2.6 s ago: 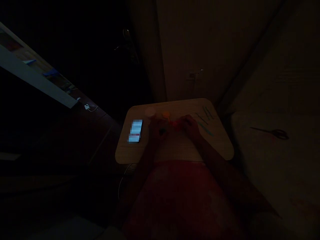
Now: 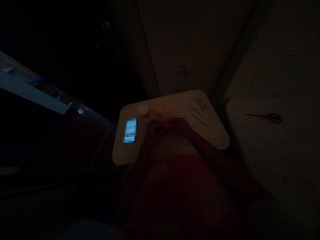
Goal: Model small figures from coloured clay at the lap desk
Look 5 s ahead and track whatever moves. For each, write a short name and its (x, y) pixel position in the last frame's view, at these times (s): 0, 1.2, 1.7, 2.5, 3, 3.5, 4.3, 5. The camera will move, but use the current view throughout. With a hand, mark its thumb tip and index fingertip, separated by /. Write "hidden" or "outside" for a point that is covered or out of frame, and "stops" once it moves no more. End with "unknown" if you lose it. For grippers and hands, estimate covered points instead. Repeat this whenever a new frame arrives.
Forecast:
red clay piece: (166, 126) (167, 128) (165, 132) (165, 125) (164, 126) (165, 124) hidden hidden
left hand: (167, 128)/(165, 128) (157, 122)/(157, 124) (166, 126)/(164, 130) (163, 125)/(163, 126) (165, 126)/(163, 128) (164, 125)/(164, 126) (152, 121)/(151, 125) (143, 121)/(140, 124)
right hand: (166, 124)/(166, 127) (166, 126)/(168, 131) (165, 132)/(166, 133) (167, 120)/(166, 123) (165, 124)/(168, 127) (167, 120)/(168, 124) (169, 117)/(172, 122) (170, 119)/(171, 118)

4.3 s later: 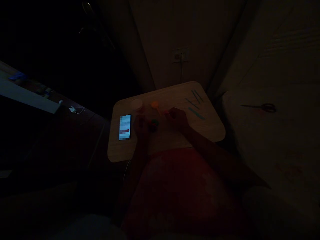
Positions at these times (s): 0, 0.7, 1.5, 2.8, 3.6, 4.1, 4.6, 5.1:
green clay strip: (154, 124) (154, 124) (153, 123) hidden (145, 122) stops
dark purple clay lump: (150, 127) (150, 127) (150, 127) hidden hidden hidden (165, 124) (165, 125)
left hand: (146, 116)/(146, 121) (137, 116)/(134, 120) (133, 114)/(137, 120) (155, 117)/(153, 118) (161, 121)/(159, 113) (161, 117)/(161, 118) (154, 110)/(153, 117) (145, 57)/(149, 64)
right hand: (164, 111)/(167, 116) (165, 113)/(166, 113) (152, 132)/(153, 125) (163, 119)/(158, 109) (160, 120)/(158, 116) (158, 122)/(157, 115) (161, 131)/(157, 121) (164, 125)/(159, 122)

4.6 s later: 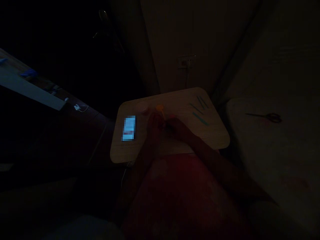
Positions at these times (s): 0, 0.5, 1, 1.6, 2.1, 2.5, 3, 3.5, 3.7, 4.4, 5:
red clay piece: (166, 121) (168, 120) (170, 118) (171, 120) (175, 123) (174, 125) (176, 125) (176, 125) (176, 125) (175, 126) (178, 130)
dark purple clay lump: (169, 127) (170, 128) (180, 107) (176, 111) (176, 111) (175, 112) hidden hidden hidden hidden hidden
left hand: (160, 114)/(158, 120) (155, 62)/(159, 68) (163, 106)/(164, 115) (174, 117)/(173, 121) (179, 124)/(178, 128) (179, 124)/(178, 128) (180, 124)/(178, 127) (180, 124)/(178, 128) (180, 124)/(178, 127) (179, 126)/(178, 127) (183, 133)/(181, 133)
right hand: (164, 134)/(162, 124) (168, 129)/(163, 125) (177, 109)/(177, 102) (178, 111)/(177, 106) (181, 109)/(180, 110) (175, 115)/(170, 109) (186, 102)/(188, 111) (192, 100)/(188, 104) (190, 102)/(189, 103) (189, 100)/(192, 112) (178, 113)/(178, 107)

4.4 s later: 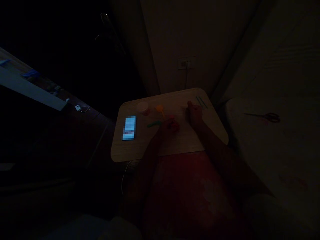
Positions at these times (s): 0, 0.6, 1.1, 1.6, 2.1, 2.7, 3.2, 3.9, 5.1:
small pink clay piece: (171, 117) (171, 117) (174, 112) (177, 110) (171, 110) stops
left hand: (179, 126)/(177, 127) (182, 132)/(181, 132) (182, 133)/(182, 133) (182, 131)/(181, 132) (179, 126)/(180, 128) (175, 121)/(176, 119) (177, 122)/(175, 120) (173, 118)/(170, 116) (177, 121)/(172, 127)
right hand: (188, 100)/(191, 112) (178, 113)/(177, 108) (174, 113)/(173, 112) (175, 109)/(177, 116) (177, 112)/(174, 112) (179, 109)/(176, 109) (179, 110)/(178, 115) (172, 122)/(174, 120) (174, 124)/(177, 127)

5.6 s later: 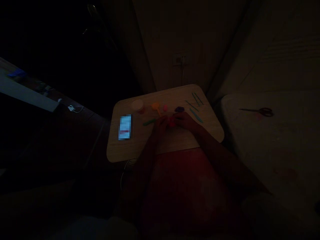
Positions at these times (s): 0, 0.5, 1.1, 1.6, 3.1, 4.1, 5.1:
left hand: (171, 117)/(168, 124) (172, 118)/(169, 125) (171, 116)/(167, 122) (172, 118)/(172, 122) (171, 118)/(173, 119) (172, 118)/(172, 120) (174, 122)/(174, 123)
right hand: (170, 120)/(174, 124) (169, 122)/(175, 126) (169, 125)/(171, 126) (170, 124)/(171, 126) (173, 114)/(175, 120) (177, 112)/(181, 117) (153, 106)/(154, 102)

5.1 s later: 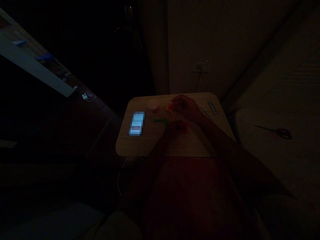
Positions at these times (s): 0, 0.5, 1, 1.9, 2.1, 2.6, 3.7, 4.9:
red clay piece: (183, 127) (183, 128) (184, 127) (182, 126) (181, 125) (175, 117) (178, 120) (180, 122)
left hand: (186, 127)/(185, 128) (187, 127)/(186, 130) (185, 130)/(186, 131) (184, 127)/(183, 130) (185, 126)/(185, 129) (168, 111)/(175, 120) (181, 122)/(177, 124) (181, 118)/(177, 124)
right hand: (171, 107)/(171, 103) (155, 103)/(155, 103) (152, 102)/(154, 102) (152, 104)/(153, 103) (153, 102)/(153, 101) (173, 101)/(171, 101) (178, 123)/(178, 120) (179, 121)/(180, 127)

